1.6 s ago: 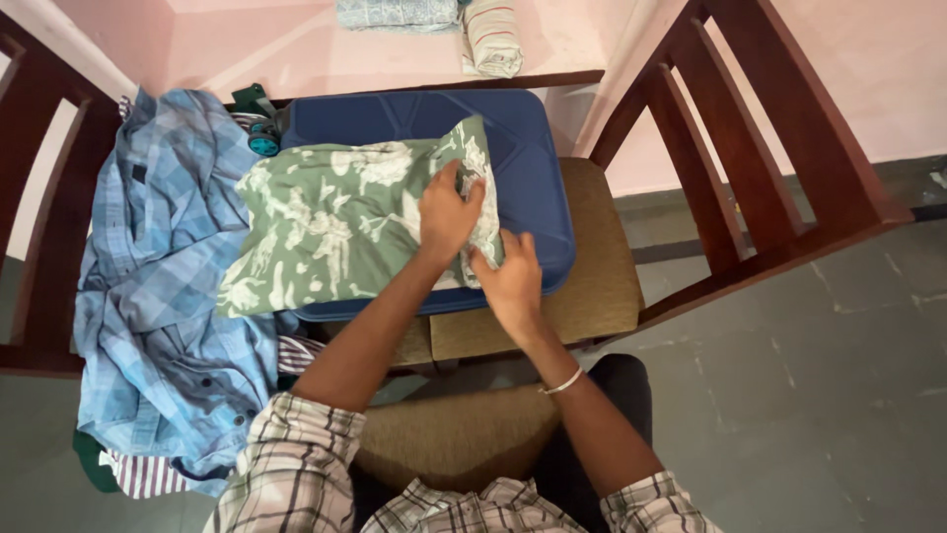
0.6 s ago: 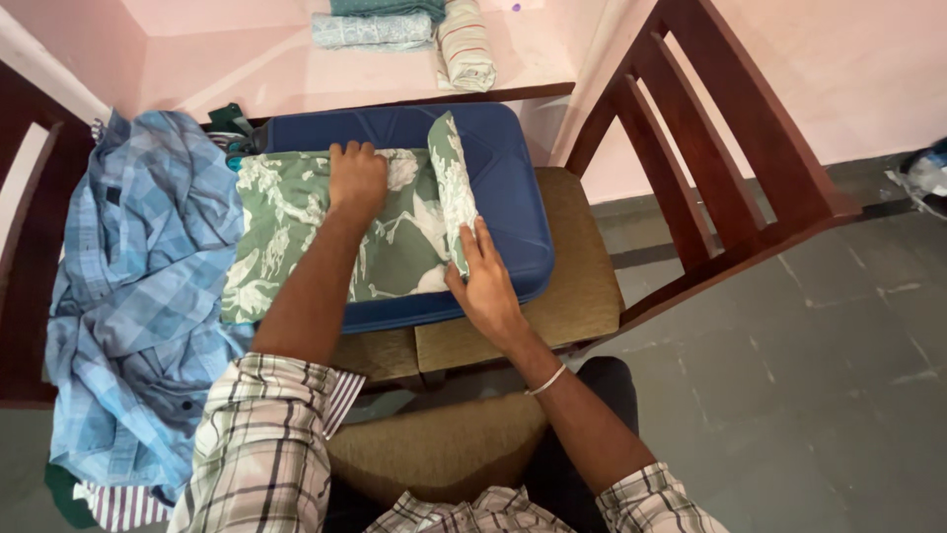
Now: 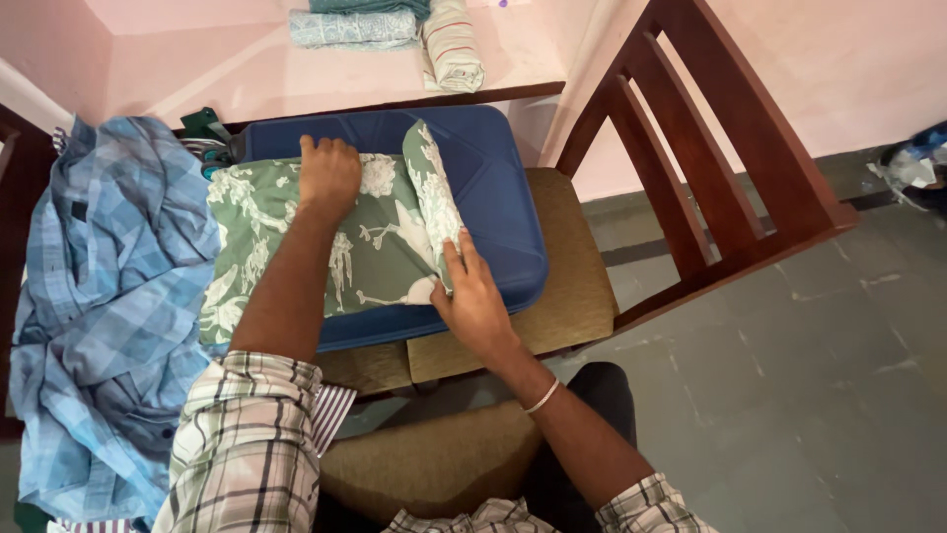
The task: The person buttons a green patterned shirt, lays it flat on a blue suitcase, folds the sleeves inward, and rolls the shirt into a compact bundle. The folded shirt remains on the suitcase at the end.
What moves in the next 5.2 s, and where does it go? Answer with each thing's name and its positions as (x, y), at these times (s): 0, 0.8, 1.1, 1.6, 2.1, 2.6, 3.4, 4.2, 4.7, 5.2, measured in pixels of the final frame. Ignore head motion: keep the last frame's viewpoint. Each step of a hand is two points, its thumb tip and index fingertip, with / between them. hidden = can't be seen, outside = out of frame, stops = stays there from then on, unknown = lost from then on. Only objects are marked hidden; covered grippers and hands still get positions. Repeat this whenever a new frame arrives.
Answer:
green patterned shirt: (343, 237) (332, 234) (325, 232) (322, 231) (331, 235) (361, 227) (369, 228) (367, 224) (368, 224) (370, 231)
left hand: (347, 167)/(346, 159) (436, 185)/(425, 152) (431, 186)/(421, 151) (422, 183)/(410, 155) (415, 186)/(404, 184) (437, 167)/(412, 173) (386, 133)/(379, 128) (376, 136)/(372, 139) (392, 130)/(387, 132) (400, 122)/(394, 120)
right hand: (437, 284)/(449, 240) (403, 300)/(412, 254) (418, 346)/(419, 301) (439, 268)/(466, 247) (418, 273)/(448, 241) (433, 287)/(438, 239) (430, 298)/(418, 257) stops

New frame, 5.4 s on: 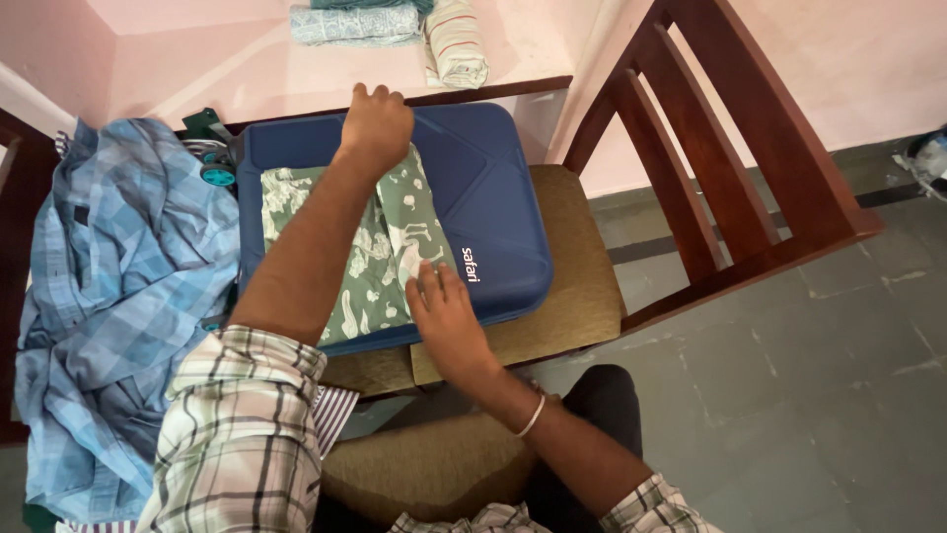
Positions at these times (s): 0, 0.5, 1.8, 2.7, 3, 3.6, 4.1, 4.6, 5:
green patterned shirt: (370, 241) (378, 241) (365, 238) (368, 242) (356, 243) (347, 244) (357, 246) (407, 219) (416, 223)
left hand: (401, 129)/(396, 124) (424, 138)/(418, 140) (440, 226)/(438, 197) (384, 136)/(363, 108) (393, 171)/(382, 153) (401, 240)/(378, 202) (401, 244)/(382, 218) (434, 234)/(435, 198) (401, 211)/(405, 199)
right hand: (426, 310)/(413, 275) (424, 309)/(412, 277) (419, 315)/(412, 280) (417, 314)/(409, 280) (417, 315)/(408, 282) (449, 315)/(451, 290) (419, 297)/(441, 269) (446, 284)/(471, 245) (438, 291)/(459, 240)

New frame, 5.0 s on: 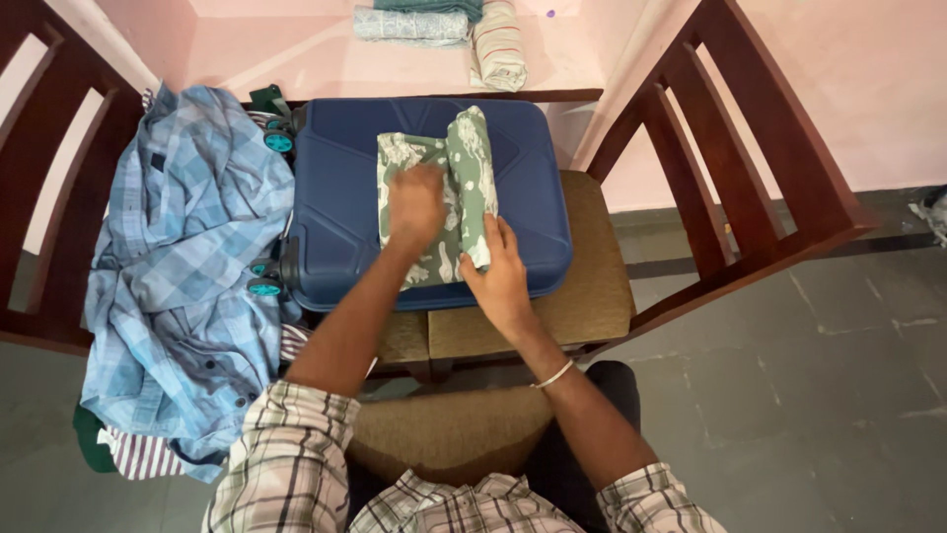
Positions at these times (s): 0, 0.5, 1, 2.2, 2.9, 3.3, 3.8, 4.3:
green patterned shirt: (448, 198) (446, 202) (444, 201) (440, 195) (421, 199) (417, 207) stops
left hand: (433, 191)/(438, 180) (388, 150)/(387, 147) (442, 163)/(439, 162) (426, 127)/(419, 122) (465, 181)/(450, 150) (448, 174)/(429, 140) (448, 183)/(430, 145) (434, 151)/(417, 125)
right hand: (464, 256)/(488, 212) (470, 256)/(492, 214) (470, 251)/(492, 209) (456, 251)/(474, 210) (420, 283)/(438, 226) (422, 328)/(425, 285) (426, 197)/(456, 163) (419, 258)/(423, 222)

